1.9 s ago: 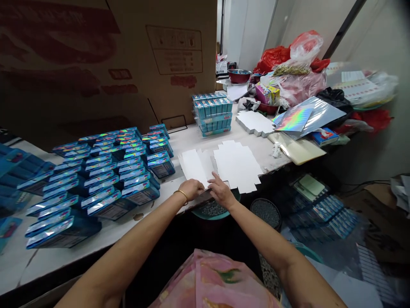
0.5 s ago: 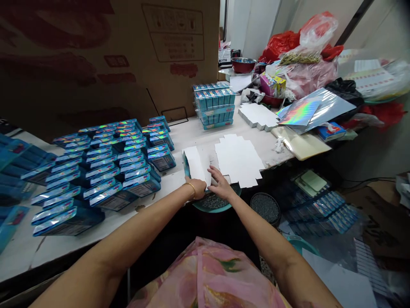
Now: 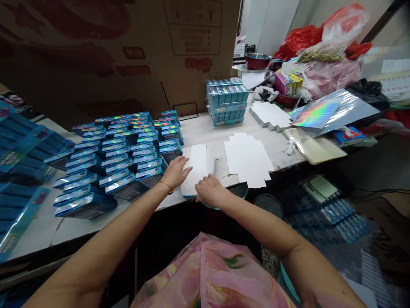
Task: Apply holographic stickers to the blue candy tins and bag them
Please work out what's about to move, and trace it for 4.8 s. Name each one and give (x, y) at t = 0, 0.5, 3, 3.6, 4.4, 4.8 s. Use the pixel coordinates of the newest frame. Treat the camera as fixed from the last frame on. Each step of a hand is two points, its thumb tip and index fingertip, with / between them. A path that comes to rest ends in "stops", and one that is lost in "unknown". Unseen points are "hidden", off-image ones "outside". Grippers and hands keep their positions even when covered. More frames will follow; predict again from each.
white and teal cardboard tray: (197, 169) (195, 193) (197, 216) (202, 182) (202, 177) (216, 188)
left hand: (191, 167)/(189, 159) (180, 174)/(183, 165) (188, 176)/(189, 181) (191, 201)/(192, 186) (198, 194)/(196, 198) (192, 187)/(198, 185)
right hand: (195, 194)/(197, 189) (189, 223)/(189, 221) (197, 179)/(196, 179) (222, 171)/(221, 169) (214, 189)/(213, 189) (212, 169)/(206, 172)

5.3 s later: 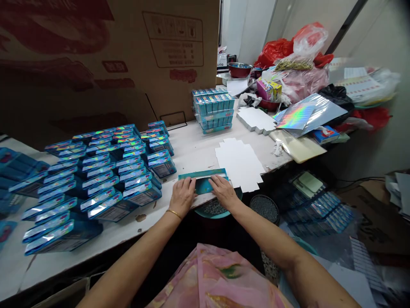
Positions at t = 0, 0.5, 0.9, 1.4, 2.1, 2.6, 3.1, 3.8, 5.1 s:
white and teal cardboard tray: (203, 182) (205, 182) (206, 186) (205, 188) (181, 193) (180, 191) (179, 195) stops
pair of blue candy tins: (161, 164) (161, 164) (161, 164) (161, 164) (159, 164) (167, 156) (179, 168) (179, 164) (179, 164)
pair of blue candy tins: (160, 147) (160, 147) (160, 147) (160, 147) (160, 147) (160, 147) (160, 147) (157, 148) (178, 182)
left hand: (194, 191)/(194, 177) (197, 185)/(195, 190) (198, 197)/(196, 197) (195, 191)/(191, 191) (171, 201)/(170, 187) stops
right hand: (212, 191)/(207, 180) (210, 185)/(211, 185) (213, 196)/(213, 191) (209, 194)/(209, 189) (167, 174)/(157, 155) (167, 162)/(161, 139) (172, 172)/(167, 153) (155, 153)/(151, 138) (162, 199)/(158, 174)

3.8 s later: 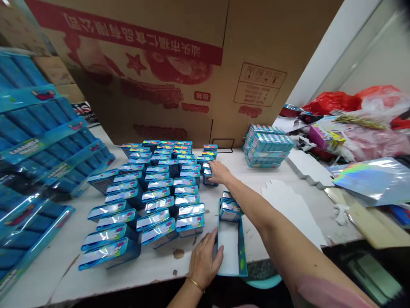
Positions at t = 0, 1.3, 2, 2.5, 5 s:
pair of blue candy tins: (210, 173) (231, 225) (233, 219) stops
pair of blue candy tins: (191, 219) (191, 219) (187, 226) (236, 253) (235, 251)
left hand: (219, 246)/(219, 228) (221, 247)/(219, 228) (201, 276)/(203, 263) (220, 267)/(221, 254) unknown
right hand: (209, 178)/(209, 162) (220, 247)/(219, 211) (187, 244)/(191, 213) (239, 279)/(242, 236) (376, 245)/(368, 244)

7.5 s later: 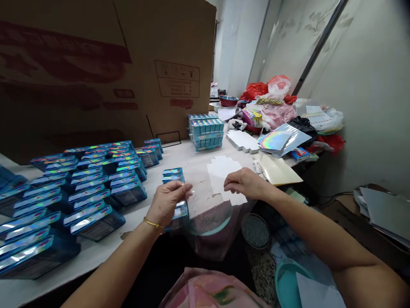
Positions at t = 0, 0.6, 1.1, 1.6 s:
clear plastic bag: (208, 210) (187, 186) (151, 128) (154, 178)
clear plastic bag: hidden hidden (223, 134) (226, 167)
left hand: (193, 184)/(191, 190) (178, 165)/(178, 172) (121, 153)/(125, 156) (132, 186)/(133, 177)
right hand: (225, 186)/(222, 185) (226, 157)/(228, 135) (250, 135)/(244, 136) (240, 184)/(237, 184)

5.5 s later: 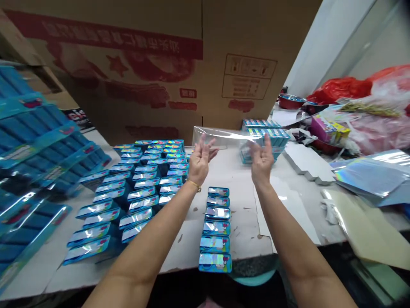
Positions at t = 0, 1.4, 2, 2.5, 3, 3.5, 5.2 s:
clear plastic bag: (227, 141) (222, 195) (228, 186) (228, 182) (226, 185) (224, 189) (221, 211)
left hand: (207, 149)/(204, 140) (208, 206)/(206, 193) (212, 199)/(212, 200) (212, 202)/(211, 202) (209, 212)/(210, 211) (208, 209)/(209, 205) (202, 238)/(199, 244)

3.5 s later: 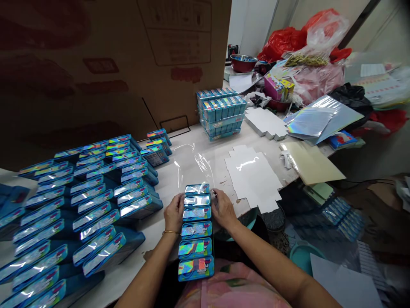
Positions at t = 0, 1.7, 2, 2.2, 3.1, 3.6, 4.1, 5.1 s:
white and teal cardboard tray: (197, 235) (197, 235) (197, 235) (197, 250) (192, 222) (190, 224) (186, 228) (187, 234)
pair of blue candy tins: (197, 195) (197, 195) (197, 195) (191, 205) (186, 185) (184, 186) (184, 188) (198, 197)
pair of blue candy tins: (197, 222) (197, 222) (197, 222) (195, 235) (188, 206) (187, 210) (183, 215) (183, 225)
pair of blue candy tins: (195, 258) (195, 258) (195, 258) (199, 277) (192, 238) (190, 248) (185, 256) (164, 269)
clear plastic bag: (195, 174) (198, 195) (200, 224) (196, 224) (190, 204) (188, 208) (185, 212) (186, 221)
left hand: (183, 199)/(184, 194) (185, 227)/(184, 233) (182, 277)/(188, 272) (183, 272)/(188, 270) (182, 244)/(183, 246) (171, 235)/(172, 233) (173, 238)/(174, 230) (163, 255)/(162, 231)
right hand: (214, 201)/(214, 190) (219, 223)/(220, 230) (227, 263)/(231, 271) (221, 251)/(223, 260) (195, 248)/(194, 251) (203, 229)/(202, 226) (194, 231)/(195, 233) (210, 192)/(211, 188)

